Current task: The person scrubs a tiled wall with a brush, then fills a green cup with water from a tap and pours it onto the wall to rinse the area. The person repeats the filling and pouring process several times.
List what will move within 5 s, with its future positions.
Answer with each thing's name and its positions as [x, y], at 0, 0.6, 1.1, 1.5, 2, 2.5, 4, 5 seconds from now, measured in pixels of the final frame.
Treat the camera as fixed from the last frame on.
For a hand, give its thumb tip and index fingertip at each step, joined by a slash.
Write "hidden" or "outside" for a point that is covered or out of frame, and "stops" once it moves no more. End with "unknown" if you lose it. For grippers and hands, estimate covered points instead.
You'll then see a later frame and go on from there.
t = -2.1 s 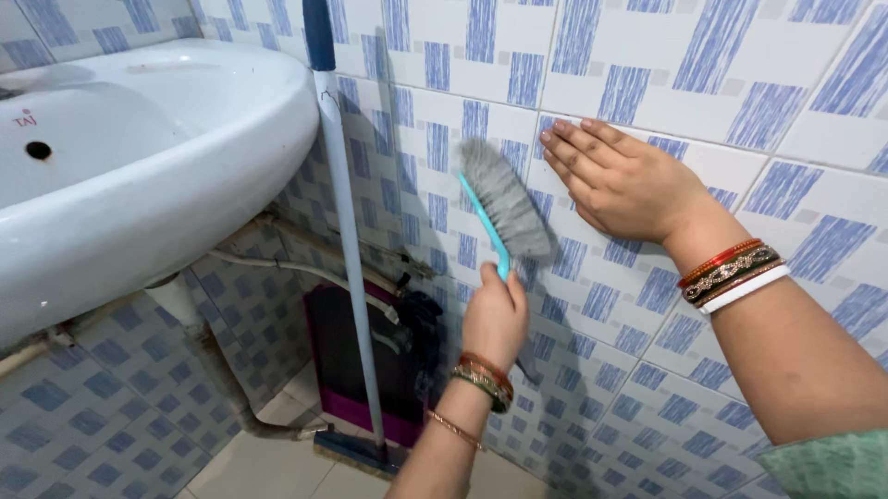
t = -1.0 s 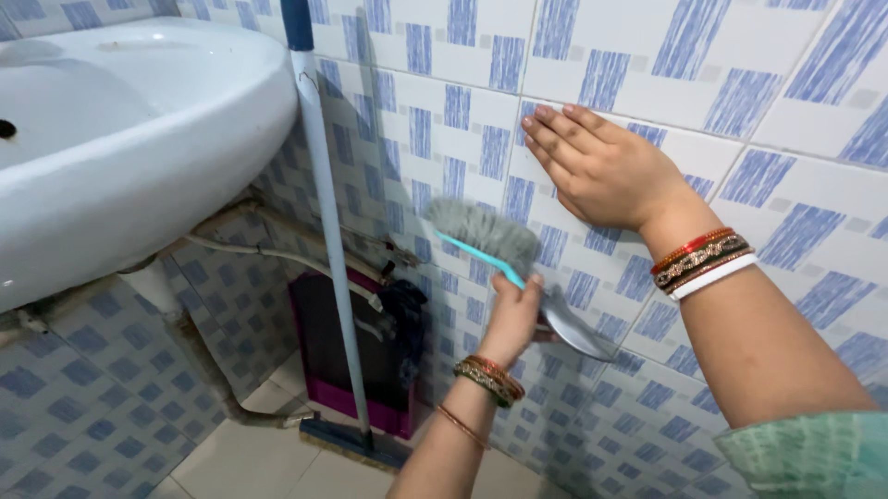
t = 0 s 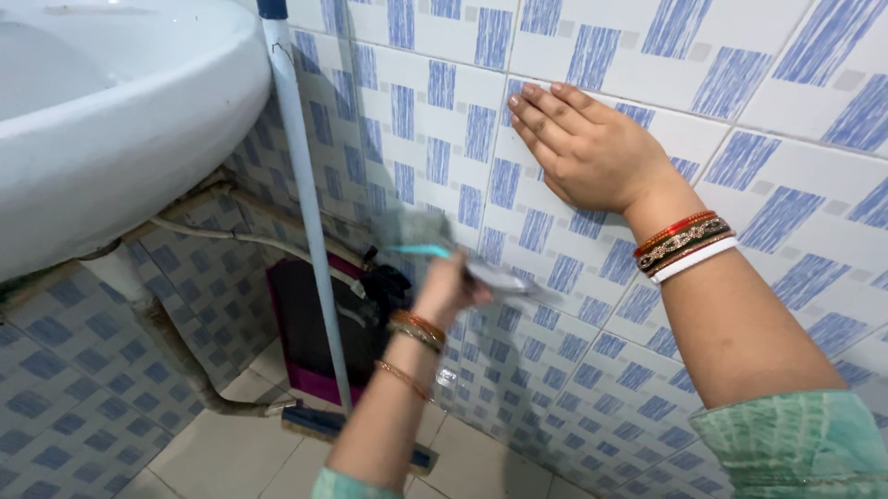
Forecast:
turquoise and grey scrub brush: [444, 252] [474, 280] [450, 272] [424, 249] [451, 286] [461, 287] [463, 209] [430, 168]
left hand: [462, 245]/[481, 259] [499, 288]/[497, 285] [472, 278]/[463, 268] [446, 249]/[443, 250] [476, 290]/[468, 285] [486, 298]/[469, 290] [456, 247]/[445, 237] [432, 208]/[418, 193]

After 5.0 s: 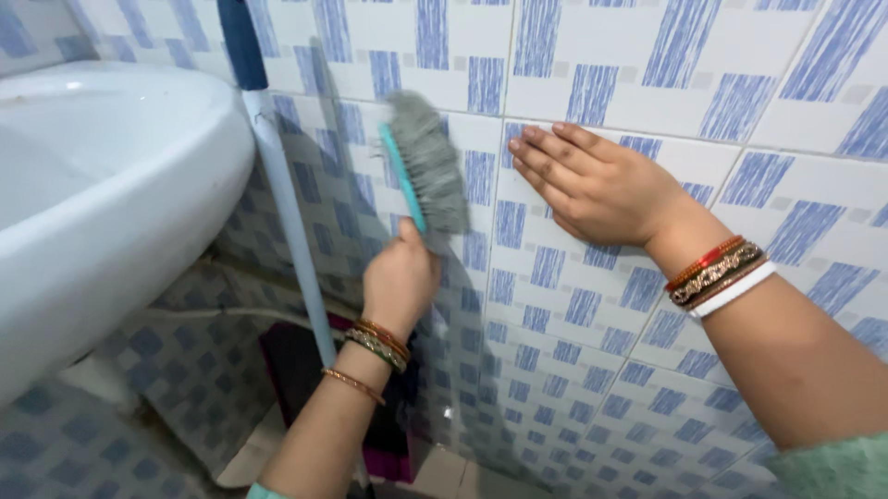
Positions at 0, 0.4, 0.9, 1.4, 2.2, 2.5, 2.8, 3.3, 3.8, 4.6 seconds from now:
turquoise and grey scrub brush: [418, 212] [423, 190] [427, 205] [555, 232] [399, 245] [230, 254] outside outside outside outside
left hand: [424, 252]/[408, 238] [434, 228]/[407, 192] [429, 239]/[412, 204] [515, 240]/[513, 227] [408, 282]/[396, 279] [264, 262]/[250, 280] outside outside outside outside
right hand: [551, 192]/[520, 150] [555, 208]/[535, 154] [541, 286]/[563, 209] [593, 314]/[635, 234] [596, 249]/[611, 186] [129, 361]/[231, 285] outside outside outside unknown

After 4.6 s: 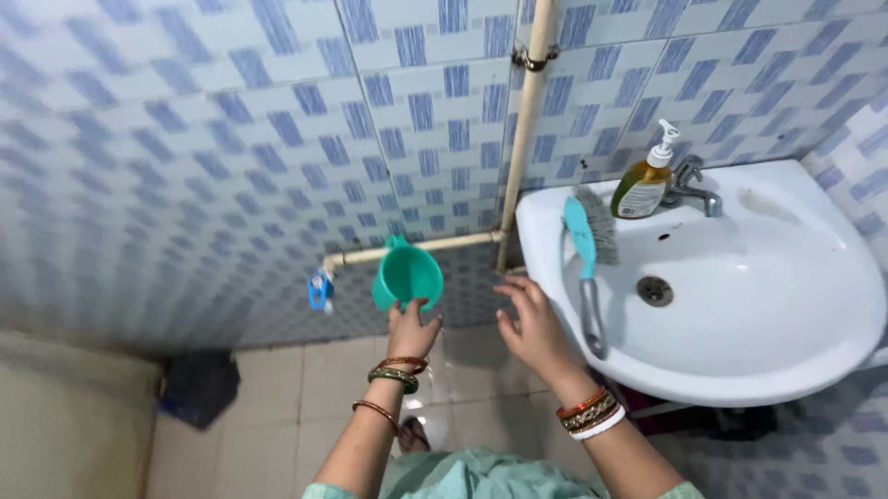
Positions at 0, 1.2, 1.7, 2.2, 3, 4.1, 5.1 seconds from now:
green plastic cup: [408, 279] [406, 322] [394, 317] [379, 327] [354, 327] [359, 330] [354, 336]
blue tap handle: [318, 291] [318, 291] [318, 291] [335, 304] [345, 306] [353, 305] [354, 307]
left hand: [439, 317]/[424, 298] [383, 300]/[402, 299] [380, 291]/[397, 281] [323, 317]/[350, 284] [346, 318]/[344, 293] stops
right hand: [497, 315]/[497, 291] [465, 307]/[432, 274] [430, 327]/[426, 325] [398, 349]/[400, 336] [368, 349]/[376, 335] [378, 344]/[382, 334] [370, 355]/[375, 343]

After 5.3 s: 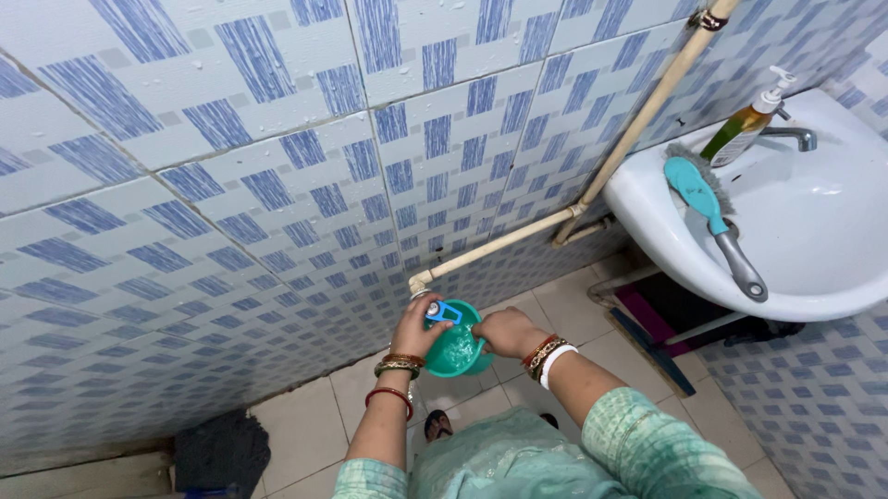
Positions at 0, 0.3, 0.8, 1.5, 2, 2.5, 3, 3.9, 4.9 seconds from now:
left hand: [452, 326]/[439, 298] [449, 324]/[438, 296] [446, 325]/[435, 296] [446, 325]/[434, 294] [448, 324]/[440, 292] [412, 323]/[388, 298] [427, 359]/[413, 340] [421, 353]/[404, 331] [421, 357]/[404, 338]

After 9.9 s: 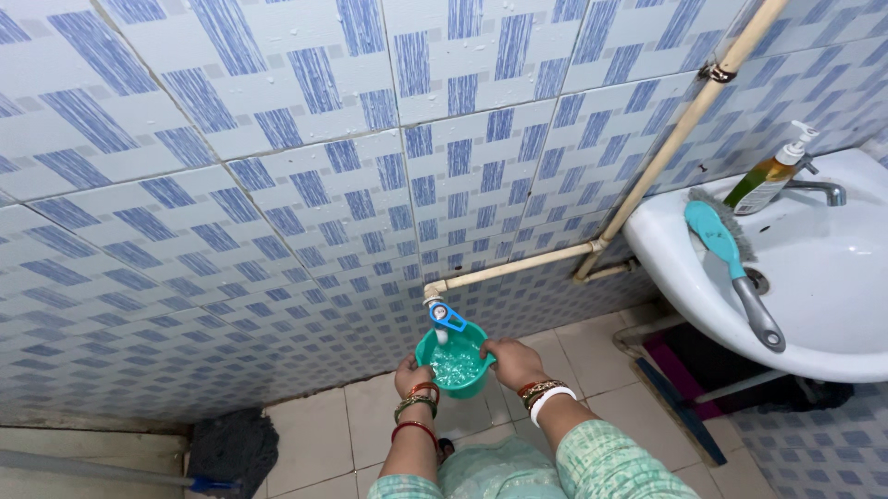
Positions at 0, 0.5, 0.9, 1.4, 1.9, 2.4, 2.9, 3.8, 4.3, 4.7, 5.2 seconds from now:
green plastic cup: [454, 359] [455, 360] [455, 361] [454, 360] [457, 360] [458, 359] [457, 366] [471, 361] [501, 364] [617, 357] [876, 381]
left hand: [429, 369]/[416, 352] [431, 370]/[418, 352] [431, 370]/[416, 353] [431, 371]/[417, 353] [433, 373]/[422, 356] [435, 373]/[423, 355] [430, 374]/[421, 353] [471, 326]/[442, 299] [447, 346]/[450, 320] [548, 311]/[539, 303] [809, 341]/[813, 307]
right hand: [494, 367]/[485, 357] [494, 367]/[486, 356] [495, 368]/[486, 357] [495, 368]/[486, 357] [498, 367]/[488, 358] [509, 363]/[487, 347] [492, 379]/[497, 361] [486, 384]/[496, 361] [525, 390]/[535, 369] [648, 395]/[666, 374] outside

